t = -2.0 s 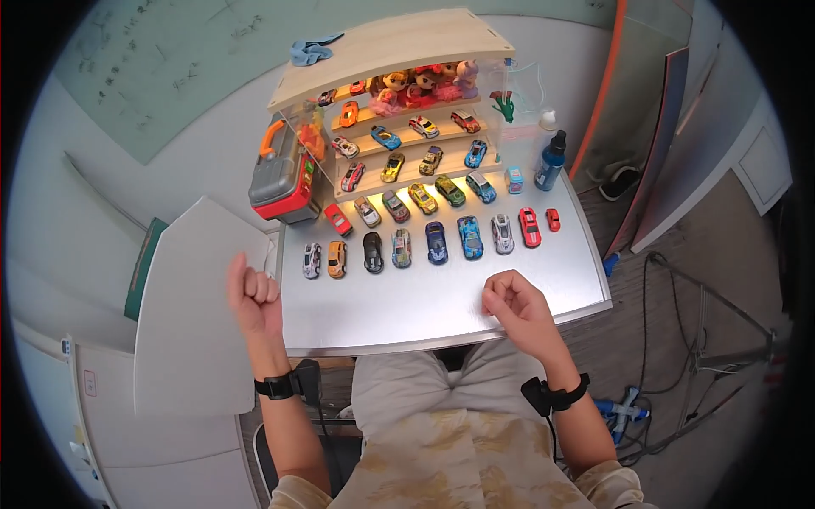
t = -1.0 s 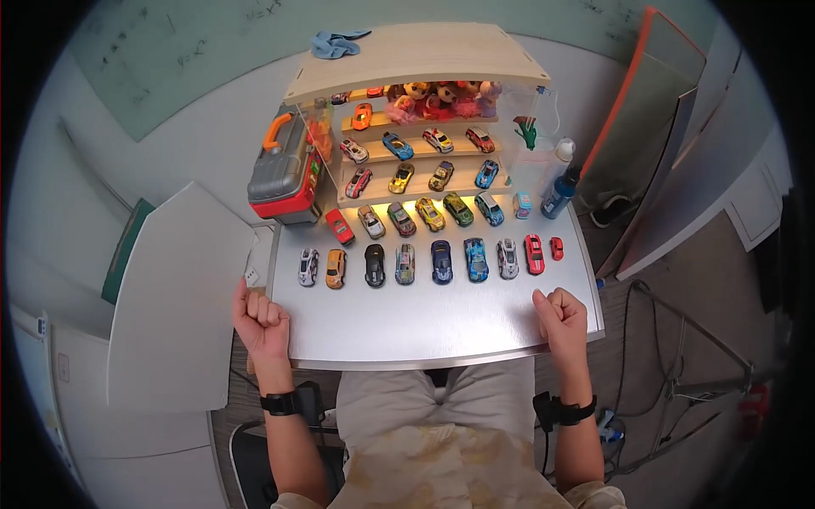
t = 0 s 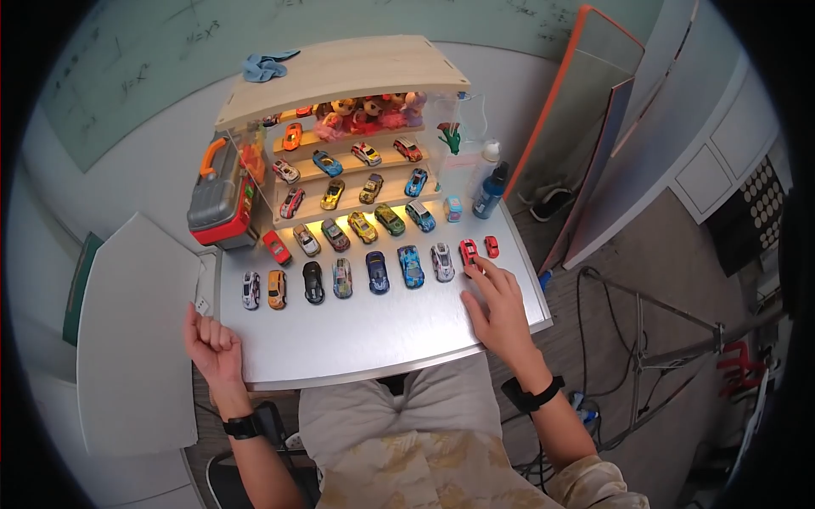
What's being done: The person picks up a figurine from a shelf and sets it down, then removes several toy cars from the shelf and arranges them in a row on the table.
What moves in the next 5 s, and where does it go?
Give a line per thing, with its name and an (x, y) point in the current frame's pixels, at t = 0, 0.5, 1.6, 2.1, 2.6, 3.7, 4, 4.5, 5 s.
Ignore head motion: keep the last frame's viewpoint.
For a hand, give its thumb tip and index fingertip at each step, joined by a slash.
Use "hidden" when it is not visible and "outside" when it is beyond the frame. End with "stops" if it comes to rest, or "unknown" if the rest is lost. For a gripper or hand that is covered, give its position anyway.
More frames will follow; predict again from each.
left hand: (188, 307)/(195, 334) (189, 309)/(197, 336) (189, 308)/(199, 337) (148, 249)/(163, 281) (109, 245)/(137, 264) (117, 242)/(143, 259) (117, 243)/(143, 260) (123, 237)/(148, 254) (125, 238)/(150, 254)
right hand: (469, 297)/(471, 269) (480, 292)/(495, 293) (483, 293)/(495, 301) (481, 293)/(493, 300) (429, 216)/(417, 192) (413, 201)/(395, 181) (431, 202)/(435, 189) (468, 250)/(475, 241) (449, 213)/(446, 196)

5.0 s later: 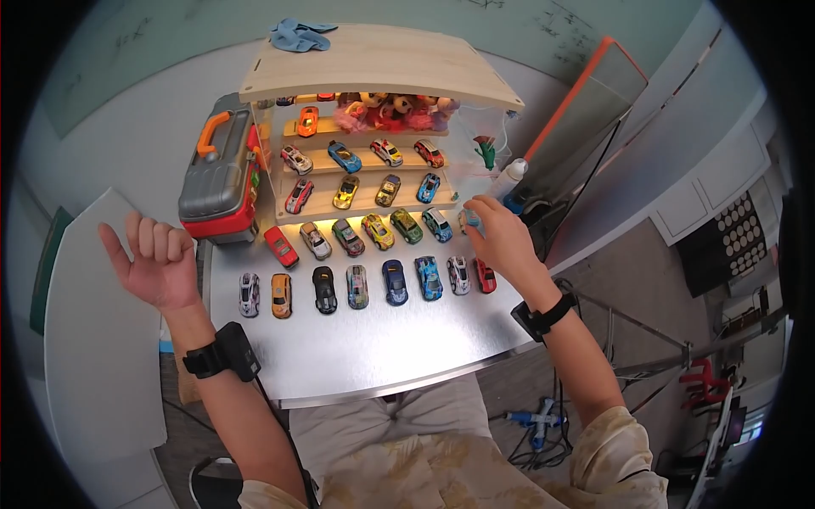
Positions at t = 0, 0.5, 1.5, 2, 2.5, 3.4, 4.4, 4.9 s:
left hand: (104, 228)/(135, 251) (103, 228)/(135, 252) (104, 227)/(135, 251) (104, 228)/(136, 251) (104, 228)/(135, 251) (101, 230)/(133, 254) (239, 329)/(252, 296) (241, 340)/(255, 311)
right hand: (473, 227)/(471, 209) (475, 225)/(470, 211) (444, 228)/(451, 220) (408, 228)/(416, 219) (413, 234)/(419, 224) (410, 305)/(414, 294) (442, 342)/(443, 342) (441, 342)/(442, 340)

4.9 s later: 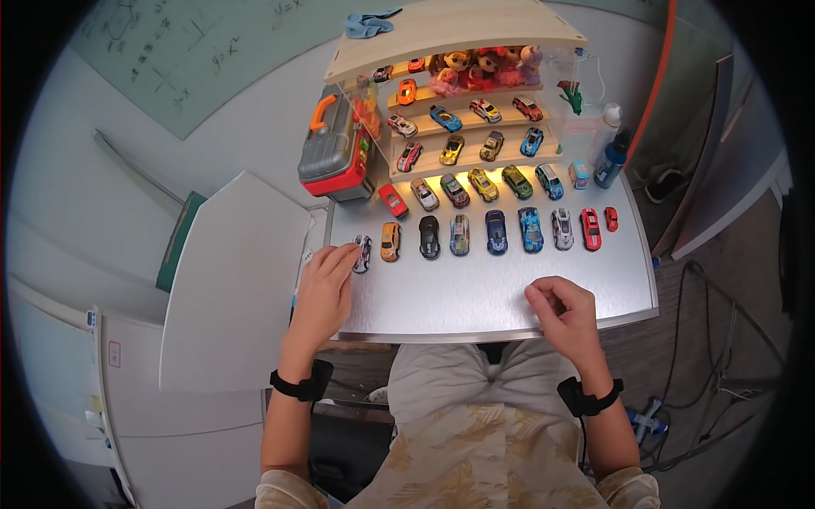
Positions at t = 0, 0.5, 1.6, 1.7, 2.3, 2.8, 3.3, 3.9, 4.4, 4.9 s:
left hand: (344, 275)/(359, 252) (372, 260)/(389, 235) (410, 262)/(432, 235) (409, 269)/(431, 242) (332, 204)/(335, 179) (346, 241)/(345, 225) (358, 255)/(356, 237) (192, 187)/(205, 186) (224, 195)/(236, 194) (226, 194)/(238, 192)
right hand: (528, 292)/(532, 293) (531, 292)/(533, 293) (531, 292)/(534, 292) (531, 292)/(534, 292) (527, 291)/(530, 290) (468, 298)/(466, 283) (480, 306)/(479, 292) (454, 299)/(452, 280) (425, 277)/(410, 229) (422, 274)/(405, 225)

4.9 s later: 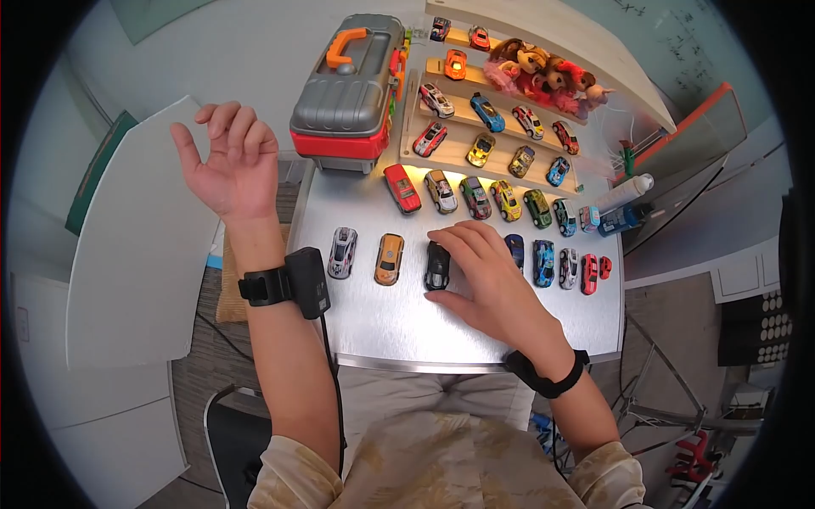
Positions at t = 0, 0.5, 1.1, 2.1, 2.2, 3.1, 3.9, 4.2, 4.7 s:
grey multicolour-patterned toy car: (476, 253) (476, 253) (478, 257) (481, 269) stops
dark blue toy car: (514, 249) (514, 249) (514, 249) (513, 258) (513, 258) (519, 275) stops
light blue patterned toy car: (544, 262) (544, 262) (544, 262) (544, 262) (544, 262) (544, 262) (558, 274) stops
right hand: (440, 296)/(439, 235) (484, 284)/(498, 217) (484, 287)/(487, 229) (517, 291)/(522, 229) (517, 289)/(522, 229) (538, 297)/(548, 237) (559, 304)/(565, 249) (558, 309)/(566, 251) (578, 303)/(583, 249)

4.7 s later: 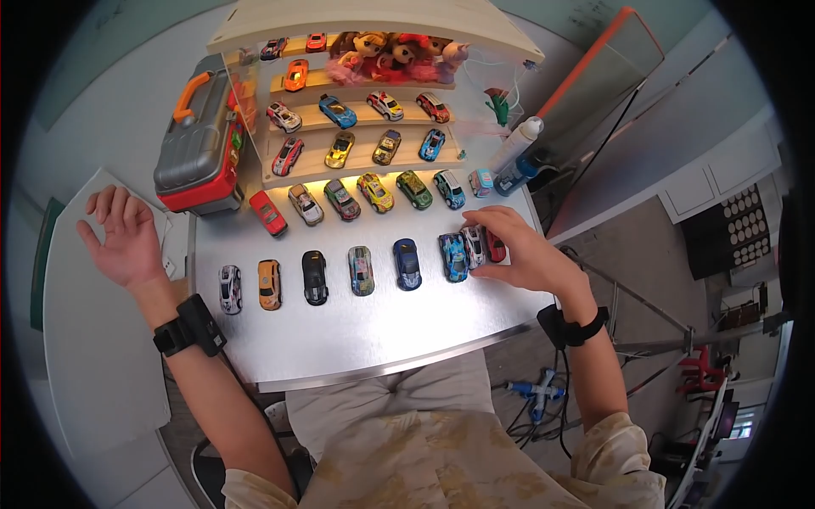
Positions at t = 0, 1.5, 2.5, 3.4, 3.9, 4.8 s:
red toy sports car with white markings: (494, 246) (519, 243) stops
right hand: (481, 276)/(468, 218) (522, 271)/(515, 217) (524, 274)/(514, 217) (520, 291)/(524, 307) (520, 297)/(522, 306) (519, 297)/(521, 305)

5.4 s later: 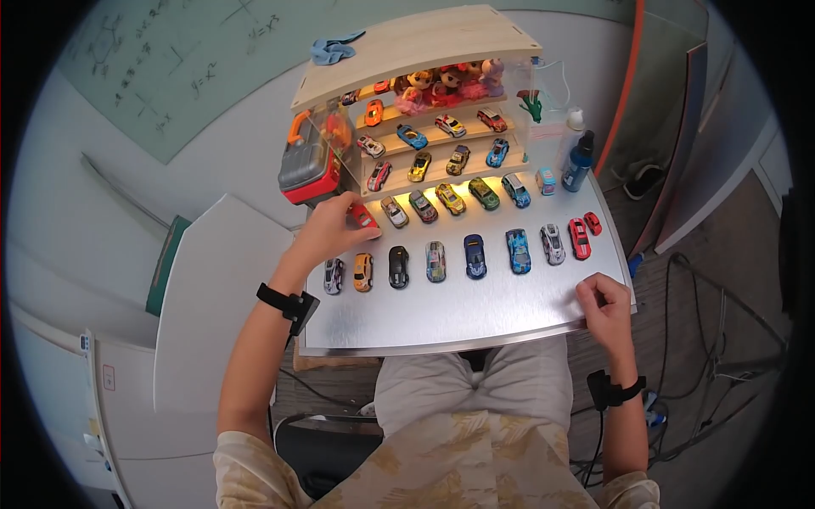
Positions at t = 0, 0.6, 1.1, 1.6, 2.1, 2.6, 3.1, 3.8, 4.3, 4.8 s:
plain red toy sedan: (364, 219) (346, 222) hidden hidden hidden (346, 224) stops
left hand: (377, 233)/(360, 205) (358, 238)/(342, 212) (399, 225)/(385, 194) (400, 227)/(382, 196) (391, 232)/(377, 195) (233, 224)/(253, 225) (232, 275)/(244, 276) (221, 271)/(233, 273) (192, 209)/(222, 231) (199, 212)/(229, 232)
right hand: (577, 286)/(582, 295) (577, 286)/(581, 295) (577, 288)/(582, 295) (576, 288)/(581, 295) (576, 288)/(581, 295) (568, 284)/(573, 291) (439, 220)/(420, 191) (418, 220)/(392, 194) (456, 206)/(431, 179) (452, 214)/(427, 184)

